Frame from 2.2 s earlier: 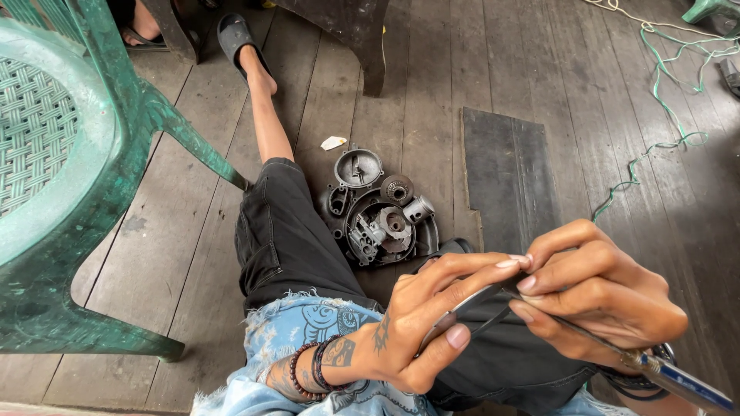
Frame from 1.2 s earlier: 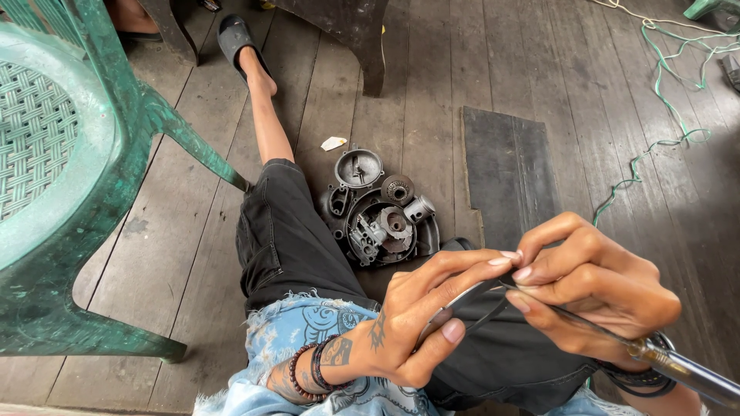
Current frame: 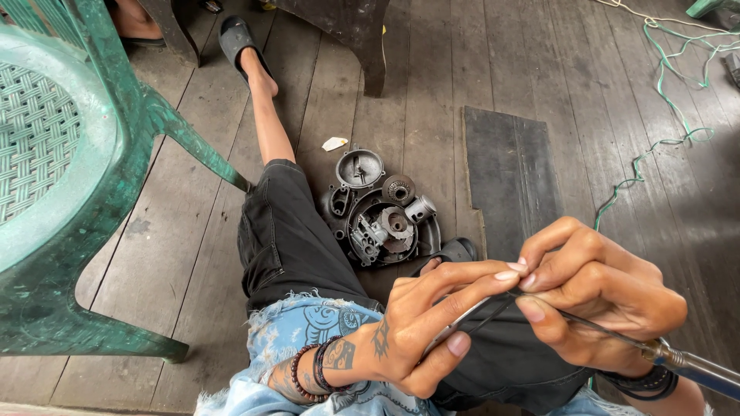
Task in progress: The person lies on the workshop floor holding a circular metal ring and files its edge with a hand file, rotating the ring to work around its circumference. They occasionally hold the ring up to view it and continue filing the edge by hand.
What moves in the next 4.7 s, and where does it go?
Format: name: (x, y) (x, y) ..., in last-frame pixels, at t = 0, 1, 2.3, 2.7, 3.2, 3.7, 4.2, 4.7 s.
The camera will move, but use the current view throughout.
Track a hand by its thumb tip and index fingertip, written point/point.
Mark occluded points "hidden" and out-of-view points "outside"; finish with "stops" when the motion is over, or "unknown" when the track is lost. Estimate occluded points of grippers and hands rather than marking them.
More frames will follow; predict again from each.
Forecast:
dark flat metal ring: (472, 318) (474, 318) (474, 311) (473, 310) (484, 317) (448, 326) (410, 336) (432, 332)
hand file with blue handle: (645, 348) (648, 353) (650, 349) (641, 348) (699, 348) (637, 386) (617, 398) (505, 392)
left hand: (464, 341)/(502, 279) (466, 342)/(504, 279) (467, 333)/(504, 271) (470, 332)/(506, 269) (472, 342)/(511, 275) outside/(606, 388) (376, 377)/(368, 305) (389, 365)/(407, 300)
right hand: (523, 301)/(550, 316) (523, 305)/(545, 315) (518, 295)/(542, 303) (519, 292)/(544, 302) (610, 309)/(612, 308) (739, 310)/(706, 279) (621, 363)/(588, 356) (498, 369)/(498, 371)

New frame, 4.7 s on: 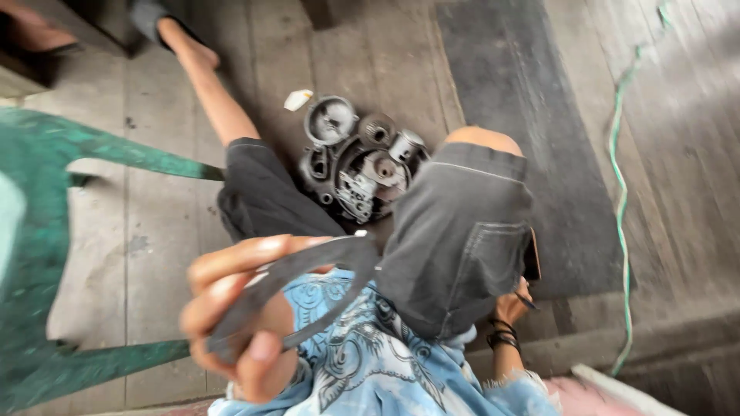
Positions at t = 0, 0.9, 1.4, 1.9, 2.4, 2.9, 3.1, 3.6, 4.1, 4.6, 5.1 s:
dark flat metal ring: (295, 298) (304, 291) (318, 294) (325, 291) (323, 292) (318, 292) (313, 294) (307, 300) (287, 292) (295, 252) (303, 271)
hand file with blue handle: (524, 300) (513, 290) (510, 276) (507, 260) (512, 287) hidden hidden hidden (552, 155) (490, 239) (456, 288)
left hand: (267, 341)/(232, 281) (285, 323)/(276, 257) (278, 328)/(272, 273) (282, 325)/(290, 275) (274, 326)/(291, 276) (271, 326)/(287, 275) (267, 327)/(279, 275) (262, 335)/(272, 276) (231, 330)/(247, 237) (242, 272)/(283, 175) (282, 307)/(307, 207)
right hand: (512, 282)/(512, 284) (509, 289)/(517, 276) (508, 288)/(516, 283) (488, 245)/(496, 247) (515, 271)/(504, 272) (502, 267)/(507, 270) (495, 273)/(507, 269) (485, 216)/(498, 211) (497, 125)/(447, 61) (388, 223)/(367, 205) (376, 257)/(369, 241)

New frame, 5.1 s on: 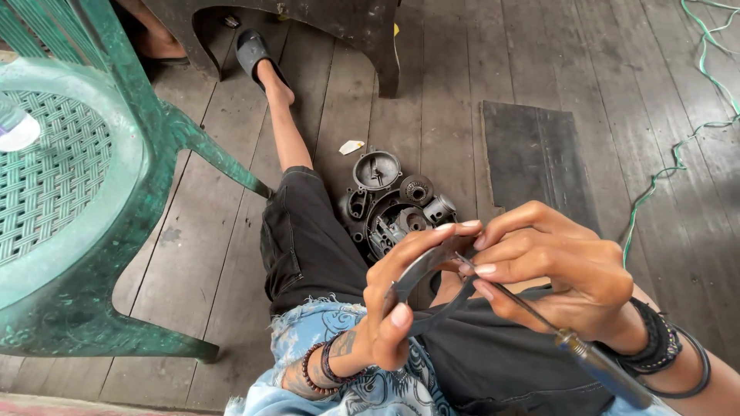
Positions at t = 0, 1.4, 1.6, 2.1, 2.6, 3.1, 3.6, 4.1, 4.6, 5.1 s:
dark flat metal ring: (434, 281) (451, 281) stops
hand file with blue handle: (561, 335) (584, 318) (585, 319) (575, 317) (577, 320) stops
left hand: (410, 306)/(447, 230) (441, 308)/(463, 236) (441, 307)/(464, 236) (442, 306)/(466, 236) (440, 304)/(463, 230) (438, 308)/(469, 235) (436, 303)/(468, 233) (430, 308)/(470, 235) (436, 305)/(470, 238) (436, 305)/(469, 236)
right hand: (479, 290)/(486, 273) (494, 271)/(501, 269) (492, 271)/(496, 267) (494, 265)/(497, 259) (492, 268)/(492, 264) (497, 265)/(499, 256) (496, 265)/(497, 259) stops

